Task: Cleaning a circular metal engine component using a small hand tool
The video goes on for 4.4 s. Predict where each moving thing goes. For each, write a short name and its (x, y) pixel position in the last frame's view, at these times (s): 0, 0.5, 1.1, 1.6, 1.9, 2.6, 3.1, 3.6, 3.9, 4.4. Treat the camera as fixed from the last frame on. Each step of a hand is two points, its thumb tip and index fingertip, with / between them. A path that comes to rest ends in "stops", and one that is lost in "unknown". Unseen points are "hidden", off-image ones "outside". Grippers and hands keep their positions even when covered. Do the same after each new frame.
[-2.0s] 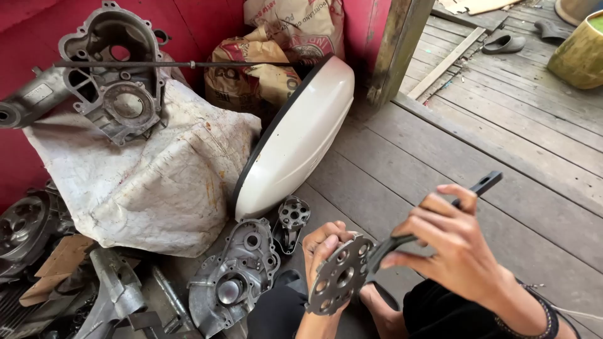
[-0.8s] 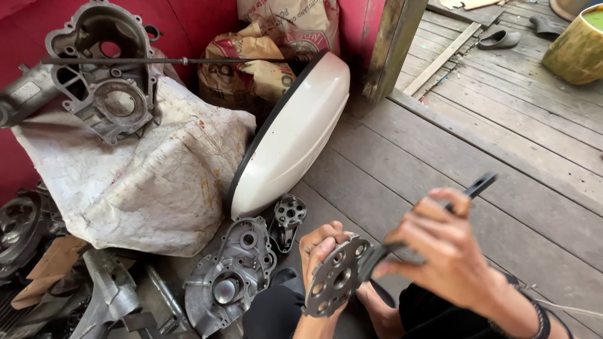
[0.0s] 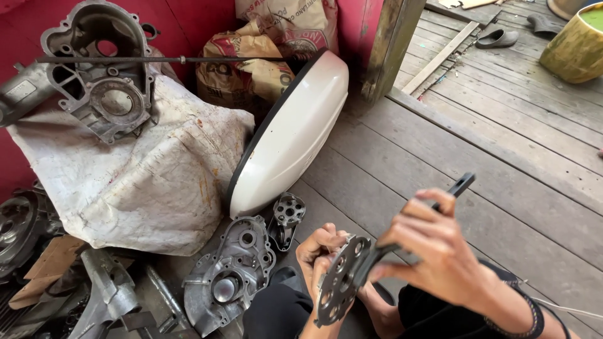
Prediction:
round perforated metal clutch plate: (343, 281) (331, 281) (325, 276) (335, 273) (339, 274) (326, 276) (322, 271) (324, 267) (320, 269) (323, 265)
small black-handled wire brush: (411, 231) (412, 223) (405, 231) (413, 227) (420, 222) (411, 221) (394, 250) (387, 243) (382, 251) (396, 251)
left hand: (339, 259)/(348, 249) (330, 254)/(324, 259) (331, 245)/(317, 246) (338, 240)/(331, 247) (336, 248)/(342, 240) (329, 247)/(318, 248) (332, 241)/(319, 226) (317, 233)/(316, 227) stops
right hand: (363, 272)/(379, 251) (368, 269)/(384, 243) (369, 289)/(386, 257) (376, 282)/(388, 256) (375, 270)/(390, 247) (375, 259)/(390, 234) (369, 256)/(378, 248) (369, 256)/(378, 253) stops

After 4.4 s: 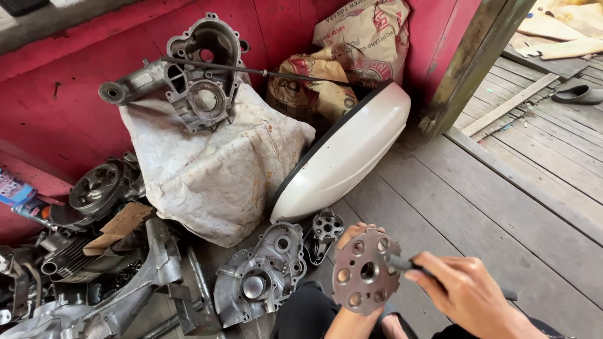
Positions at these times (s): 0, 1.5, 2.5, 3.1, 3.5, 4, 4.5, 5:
small black-handled wire brush: (438, 277) (440, 270) (422, 275) (422, 269) (420, 267) stops
left hand: (364, 239)/(365, 233) (363, 242)/(367, 237) (368, 235)/(374, 229) stops

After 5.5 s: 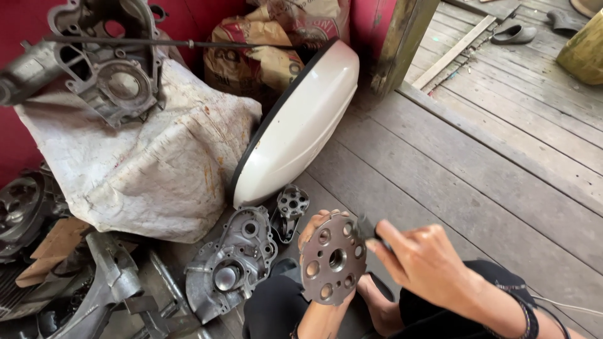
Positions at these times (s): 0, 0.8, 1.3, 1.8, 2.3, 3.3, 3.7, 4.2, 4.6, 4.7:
round perforated metal clutch plate: (333, 258) (329, 258) (330, 260) (330, 259) (331, 257) (344, 258) (346, 260) stops
small black-handled wire brush: (384, 239) (378, 252) (385, 238) (385, 239) (384, 241) (390, 237) (373, 253) (365, 259) (373, 240) (363, 265)
left hand: (335, 229)/(346, 219) (333, 230)/(346, 219) (333, 234)/(347, 224) (332, 233)/(347, 223) (335, 230)/(350, 219) (340, 233)/(357, 220) stops
right hand: (375, 243)/(388, 242) (370, 246)/(384, 245) (374, 242)/(385, 238) (373, 244)/(387, 246) (374, 242)/(388, 243) (378, 240)/(387, 235) (374, 243)/(384, 243) (369, 252)/(380, 252) (370, 250)/(382, 252) (367, 258)/(381, 256)

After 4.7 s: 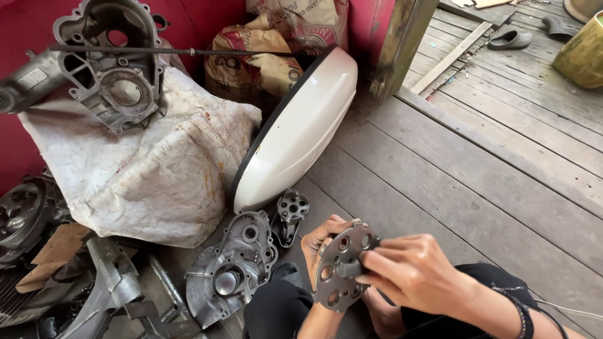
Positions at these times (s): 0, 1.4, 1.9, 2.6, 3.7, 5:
round perforated metal clutch plate: (345, 266) (361, 267) (361, 271) (358, 273) (357, 267) (347, 257)
small black-handled wire brush: (360, 269) (427, 211) (422, 221) (422, 228) (427, 211) (405, 229)
left hand: (332, 241)/(358, 225) (357, 241)/(376, 229) (354, 252)/(377, 230) (350, 251)/(375, 235) (351, 247)/(374, 233) (348, 232)/(356, 222)
right hand: (364, 262)/(378, 260) (398, 250)/(406, 227) (384, 268)/(397, 242) (376, 270)/(395, 247) (379, 261)/(399, 240) (360, 278)/(370, 257)

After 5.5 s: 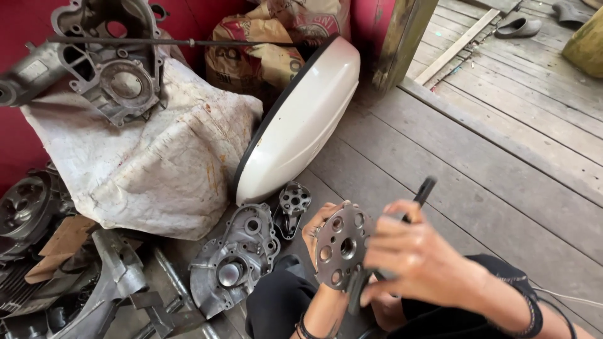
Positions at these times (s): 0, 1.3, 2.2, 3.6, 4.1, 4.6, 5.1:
round perforated metal clutch plate: (344, 248) (361, 249) (363, 248) (370, 253) (374, 259) (372, 260) (371, 265)
small black-handled wire brush: (391, 247) (394, 240) (399, 239) (427, 239) (437, 227) (434, 227) (428, 227)
left hand: (340, 227)/(355, 213) (356, 225)/(373, 215) (359, 228)/(375, 215) (365, 228)/(386, 218) (371, 235)/(392, 223) (369, 237)/(391, 224) (369, 236)/(391, 228)
right hand: (362, 295)/(373, 268) (355, 295)/(370, 267) (361, 288)/(374, 262) (374, 266)/(381, 268) (375, 269)/(391, 261) (375, 271)/(391, 251) (380, 270)/(396, 246)

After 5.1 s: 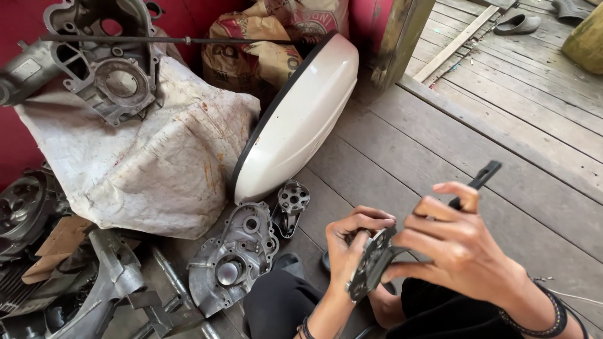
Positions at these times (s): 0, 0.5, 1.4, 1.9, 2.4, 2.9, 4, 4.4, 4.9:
round perforated metal clutch plate: (371, 263) (363, 252) (338, 210) (348, 209) (390, 207) (399, 230) (424, 213) (430, 220) (444, 207)
small black-handled wire brush: (429, 225) (404, 237) (397, 232) (397, 225) (453, 192) (473, 212) (506, 216) (586, 217) (466, 288)
left hand: (370, 234)/(391, 226) (369, 225)/(382, 218) (319, 204)/(329, 188) (328, 203)/(336, 181) (374, 221)/(378, 211) (366, 229)/(368, 219) (419, 241)/(404, 206) (433, 248)/(420, 219) (419, 247)/(429, 204)
right hand: (381, 268)/(397, 244) (364, 284)/(375, 260) (375, 272)/(377, 215) (378, 240)/(367, 210) (414, 190)/(414, 192) (429, 205)/(440, 228) (461, 206)/(464, 222) (578, 192)/(542, 187) (467, 296)/(466, 296)

